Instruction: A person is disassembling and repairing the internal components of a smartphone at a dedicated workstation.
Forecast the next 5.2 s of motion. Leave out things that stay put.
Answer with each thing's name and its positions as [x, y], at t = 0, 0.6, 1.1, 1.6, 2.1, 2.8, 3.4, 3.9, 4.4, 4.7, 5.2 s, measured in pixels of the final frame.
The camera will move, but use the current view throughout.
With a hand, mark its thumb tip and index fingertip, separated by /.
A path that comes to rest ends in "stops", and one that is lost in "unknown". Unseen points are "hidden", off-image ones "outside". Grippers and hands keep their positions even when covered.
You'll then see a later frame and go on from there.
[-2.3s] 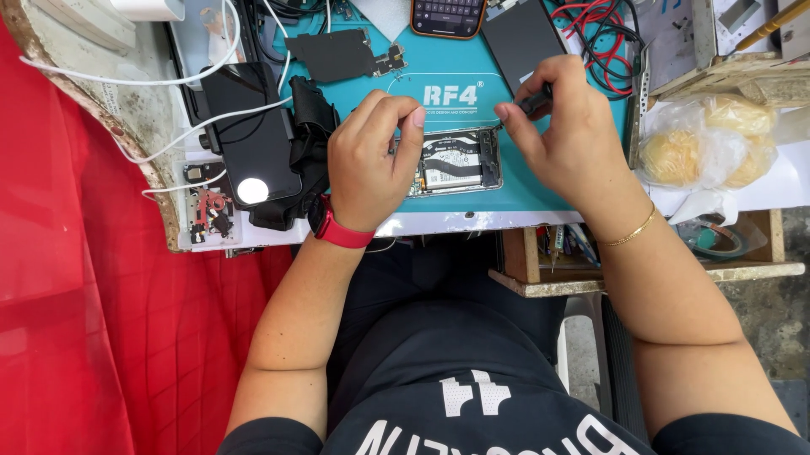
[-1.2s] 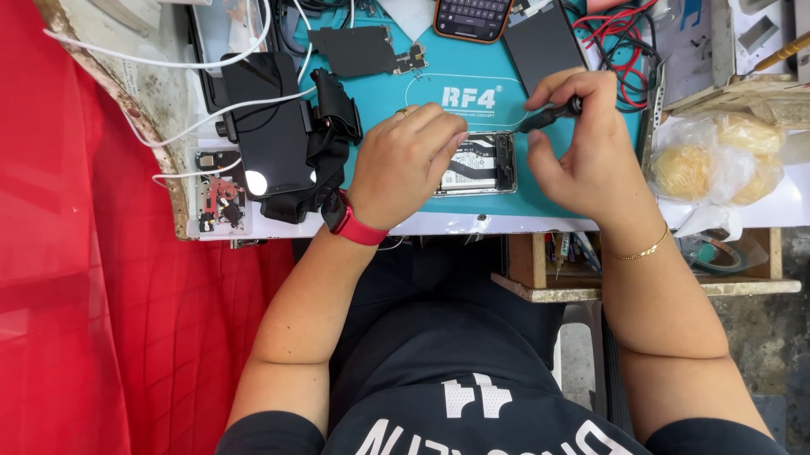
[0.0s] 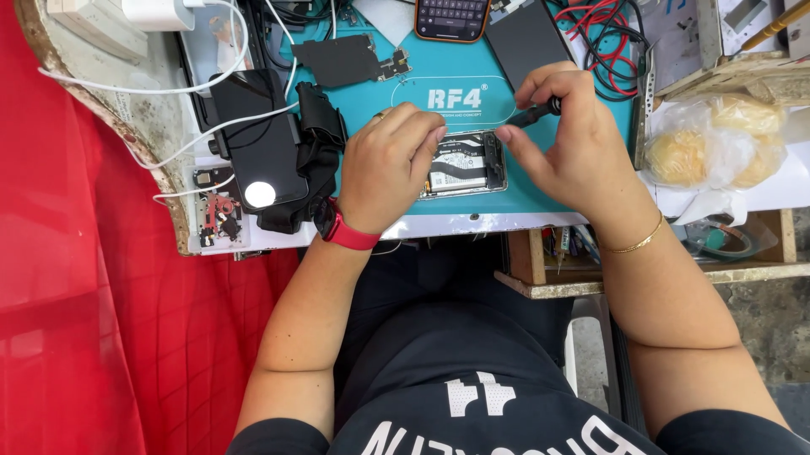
black precision screwdriver: [529, 115] [535, 111] [553, 98] [563, 90] [562, 91] [567, 88] [560, 107] [536, 111] [525, 108] stops
left hand: [438, 128]/[439, 133] [440, 131]/[441, 135] [441, 131]/[441, 136] [400, 98]/[403, 99] [375, 78]/[397, 85] [378, 79]/[403, 77] [468, 124]/[463, 136] [467, 133]/[481, 137] [464, 134]/[477, 141] [467, 136]/[477, 141] [467, 135]/[480, 135]
right hand: [505, 125]/[541, 104] [525, 122]/[547, 99] [540, 103]/[574, 84] [549, 89]/[545, 68] [548, 91]/[545, 72] [554, 87]/[551, 65] [572, 80]/[580, 66] [546, 95]/[553, 88] [501, 113]/[527, 93] [508, 111]/[527, 91] [514, 114]/[536, 89]

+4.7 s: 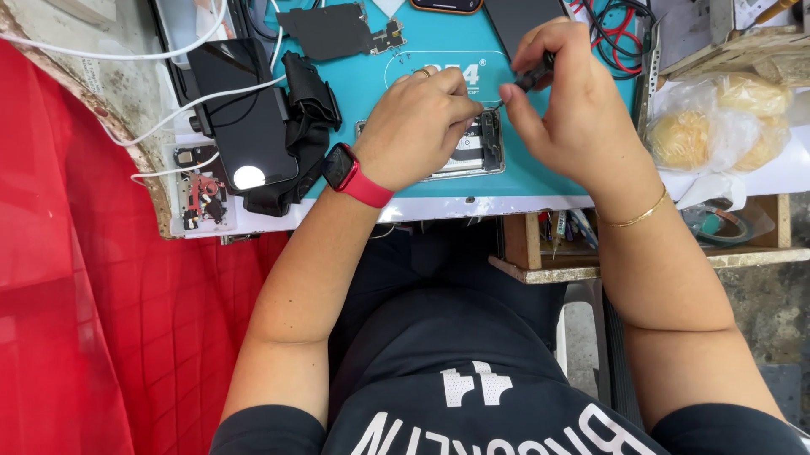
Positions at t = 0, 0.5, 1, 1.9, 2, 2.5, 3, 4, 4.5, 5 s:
opened smartphone with exposed internals: [434, 145] [434, 144] [433, 145] [428, 145] [428, 145] [428, 145] [428, 145] [434, 148] [435, 145] [452, 95]
black precision screwdriver: [526, 81] [532, 78] [553, 74] [599, 56] [595, 57] [599, 40] [596, 62] [590, 107] stops
left hand: [466, 113]/[476, 120] [465, 113]/[479, 113] [496, 122]/[485, 107] [486, 103]/[497, 99] [486, 101]/[495, 97] [448, 46]/[457, 39] [379, 46]/[398, 44] [444, 189]/[446, 98] [442, 186]/[453, 88] [425, 122]/[382, 35]
right hand: [511, 86]/[532, 63] [517, 88]/[541, 61] [540, 89]/[579, 56] [578, 75]/[609, 28] [576, 75]/[606, 27] [585, 57]/outside [566, 105]/[522, 72] [473, 194]/[461, 106] [461, 191]/[451, 98] [470, 162]/[484, 66]

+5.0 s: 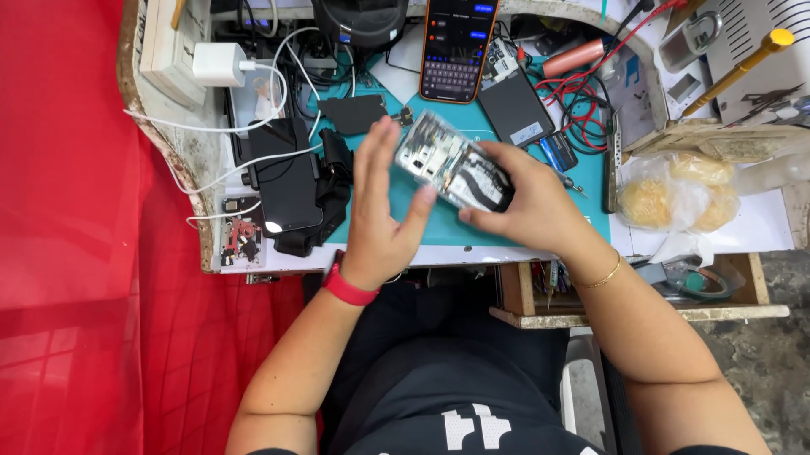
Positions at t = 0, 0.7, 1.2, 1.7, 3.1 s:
opened smartphone with exposed internals: [453, 166] [437, 109] [436, 120] [454, 135] [432, 117]
left hand: [428, 184]/[398, 122] [395, 74]/[466, 71] [403, 85]/[463, 83] [428, 96]/[484, 107] [391, 87]/[460, 81]
right hand: [466, 217]/[477, 144] [485, 176]/[487, 163] [459, 186]/[459, 171] [462, 189]/[463, 184] [469, 185]/[482, 172]

